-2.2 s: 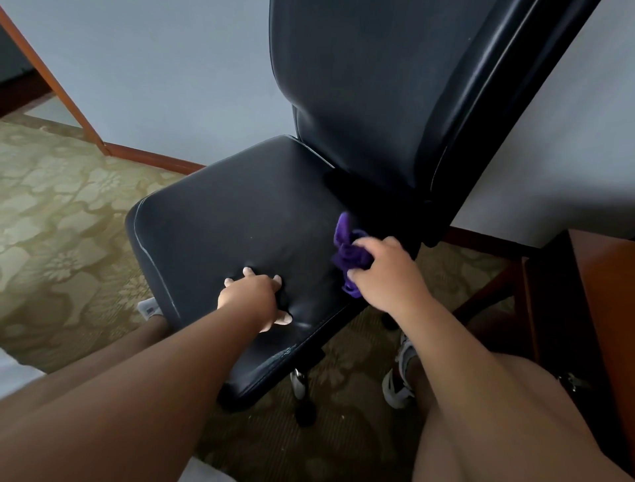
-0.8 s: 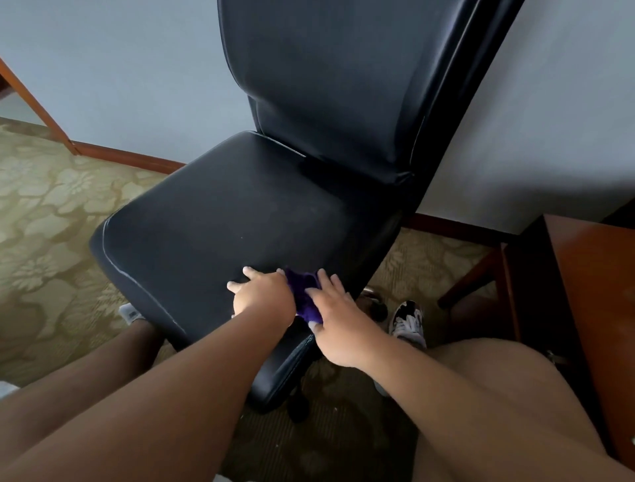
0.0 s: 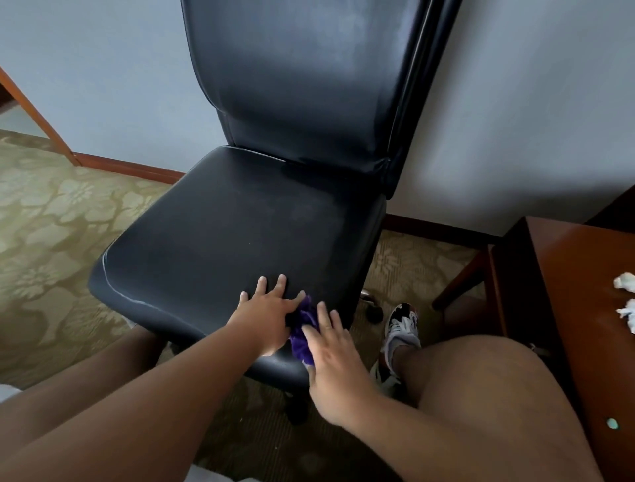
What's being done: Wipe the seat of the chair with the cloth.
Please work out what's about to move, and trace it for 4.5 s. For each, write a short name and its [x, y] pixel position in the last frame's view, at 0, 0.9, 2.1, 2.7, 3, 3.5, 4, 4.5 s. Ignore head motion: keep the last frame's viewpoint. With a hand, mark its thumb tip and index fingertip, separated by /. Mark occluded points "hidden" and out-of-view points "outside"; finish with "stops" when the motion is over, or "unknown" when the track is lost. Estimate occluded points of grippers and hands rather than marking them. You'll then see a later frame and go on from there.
purple cloth: [303, 329] [329, 304] [362, 280] [380, 280] [347, 294] [368, 274] [303, 295] [365, 273]
black leather swivel chair: [278, 191] [275, 193] [260, 192] [256, 192] [256, 194] [254, 195] [254, 193] [248, 194]
left hand: [292, 323]/[304, 288] [310, 315]/[324, 276] [307, 305]/[312, 275] [318, 301]/[322, 266] [318, 301]/[327, 265] [277, 301]/[274, 266] [277, 303]/[273, 269] [284, 302]/[281, 267]
right hand: [309, 358]/[303, 315] [329, 335]/[319, 299] [359, 309]/[365, 272] [380, 309]/[392, 269] [345, 329]/[347, 281] [364, 306]/[378, 264] [316, 336]/[303, 290] [356, 309]/[367, 265]

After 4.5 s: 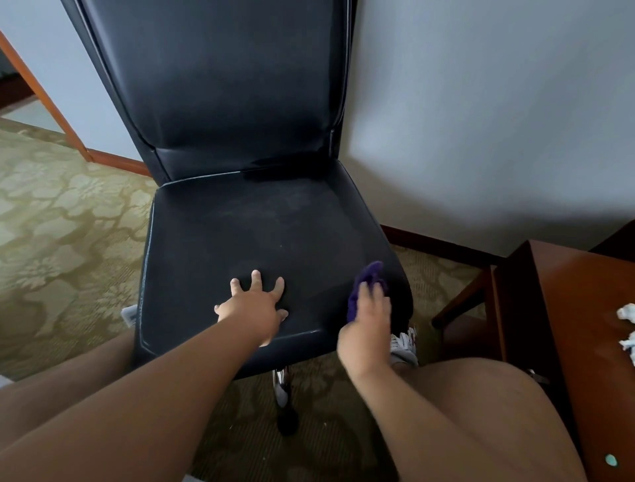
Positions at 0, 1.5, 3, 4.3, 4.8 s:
purple cloth: [365, 286] [308, 303] [293, 346] [311, 335] [343, 328]
black leather swivel chair: [254, 201] [241, 205] [226, 211] [218, 217] [212, 222]
left hand: [282, 310]/[281, 275] [272, 316]/[260, 277] [287, 320]/[285, 285] [276, 319]/[271, 279] [290, 314]/[279, 279]
right hand: [354, 322]/[368, 278] [315, 324]/[316, 291] [289, 375]/[288, 352] [316, 353]/[313, 330] [343, 323]/[347, 315]

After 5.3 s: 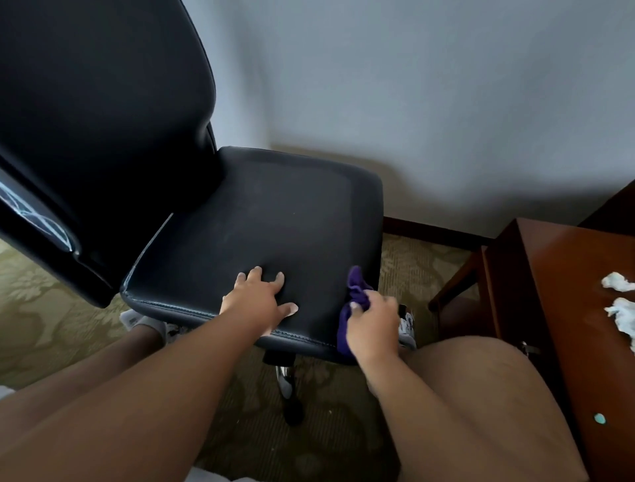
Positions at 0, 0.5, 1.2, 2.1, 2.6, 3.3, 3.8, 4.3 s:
purple cloth: [353, 301] [334, 314] [334, 294] [295, 296] [320, 286] [378, 283] [346, 276] [269, 303]
black leather swivel chair: [206, 224] [207, 222] [205, 229] [197, 233] stops
left hand: [296, 302]/[281, 269] [300, 299]/[283, 268] [318, 287]/[299, 260] [273, 293]/[265, 268] [271, 297]/[267, 270] [269, 298]/[268, 270] [264, 300]/[265, 271] [258, 300]/[263, 268]
right hand: [357, 300]/[361, 293] [326, 341]/[334, 310] [329, 313]/[338, 287] [304, 307]/[302, 284] [321, 303]/[323, 283] [371, 304]/[381, 282] [348, 285]/[354, 268] [268, 323]/[269, 294]

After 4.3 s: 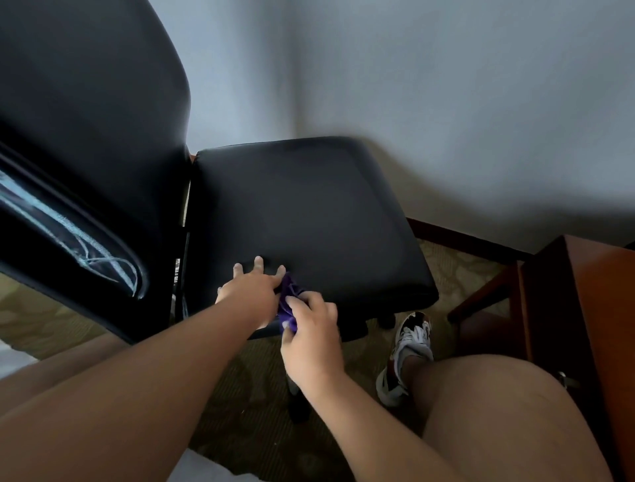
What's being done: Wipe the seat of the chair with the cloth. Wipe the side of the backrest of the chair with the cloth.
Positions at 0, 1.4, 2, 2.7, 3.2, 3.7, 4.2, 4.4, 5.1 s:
purple cloth: [288, 301] [302, 292] [298, 299] [217, 297] [311, 297] [219, 293] [324, 294] [269, 293] [255, 295]
black leather swivel chair: [218, 221] [215, 220] [201, 222] [206, 221] [206, 220] [203, 218] [210, 219] [210, 218] [199, 216]
left hand: [276, 295]/[283, 263] [281, 297]/[283, 263] [221, 339]/[200, 352] [206, 325]/[176, 318] [206, 323]/[177, 316] [202, 322]/[169, 309] [205, 320]/[174, 309] [205, 320]/[172, 311] [189, 338]/[174, 323]
right hand: [286, 322]/[289, 292] [307, 299]/[307, 279] [300, 301]/[300, 282] [229, 312]/[221, 295] [312, 299]/[314, 283] [221, 310]/[221, 292] [327, 299]/[333, 282] [271, 302]/[270, 289] [256, 305]/[258, 284]

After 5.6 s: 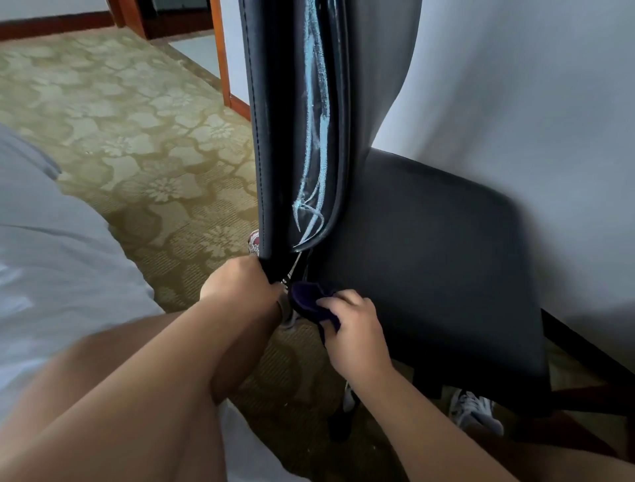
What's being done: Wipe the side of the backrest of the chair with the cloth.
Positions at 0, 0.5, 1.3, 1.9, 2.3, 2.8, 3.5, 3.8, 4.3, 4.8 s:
purple cloth: [313, 302] [293, 291] [292, 299] [291, 304] [321, 241] [322, 230] hidden hidden hidden hidden
black leather swivel chair: [355, 211] [354, 202] [364, 205] [363, 204] [354, 204] [350, 197] [345, 196] [349, 193] [348, 180] [350, 195]
left hand: [285, 280]/[268, 278] [274, 259]/[265, 265] [281, 269]/[267, 274] [274, 262]/[264, 267] [272, 256]/[262, 260] [271, 250]/[257, 257] stops
right hand: [327, 317]/[317, 297] [298, 267]/[283, 260] [324, 236]/[323, 236] [313, 303]/[293, 299] [329, 243]/[317, 236] [323, 228]/[321, 229] [311, 250]/[310, 250] [328, 221]/[323, 219] [345, 204]/[337, 202] [295, 276]/[288, 274]

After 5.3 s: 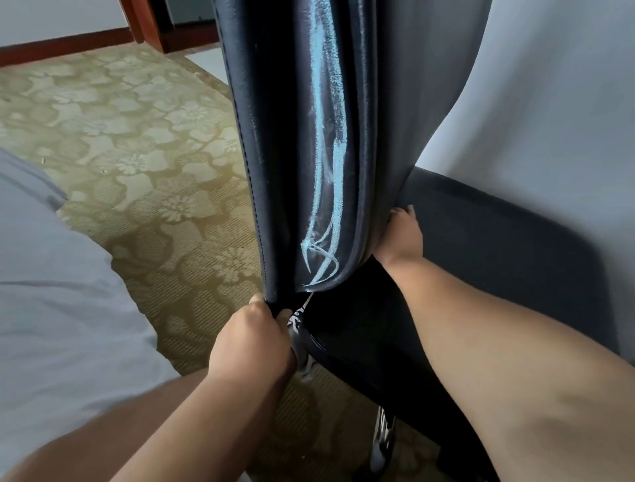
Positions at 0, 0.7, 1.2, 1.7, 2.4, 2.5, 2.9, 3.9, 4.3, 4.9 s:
black leather swivel chair: [377, 221] [381, 244] [397, 267] [447, 313] [620, 430] [605, 432] [599, 426] [587, 406] [596, 412] [611, 421]
left hand: [283, 302]/[268, 309] [283, 313]/[267, 320] [309, 362]/[281, 365] [349, 444]/[311, 401] outside outside/[422, 475] outside/[410, 461] [484, 452]/[408, 418] unknown
right hand: [390, 228]/[377, 228] [316, 337]/[318, 330] [338, 419]/[318, 405] outside/[451, 428] outside/[506, 481] outside outside/[457, 479] outside outside outside/[413, 473]

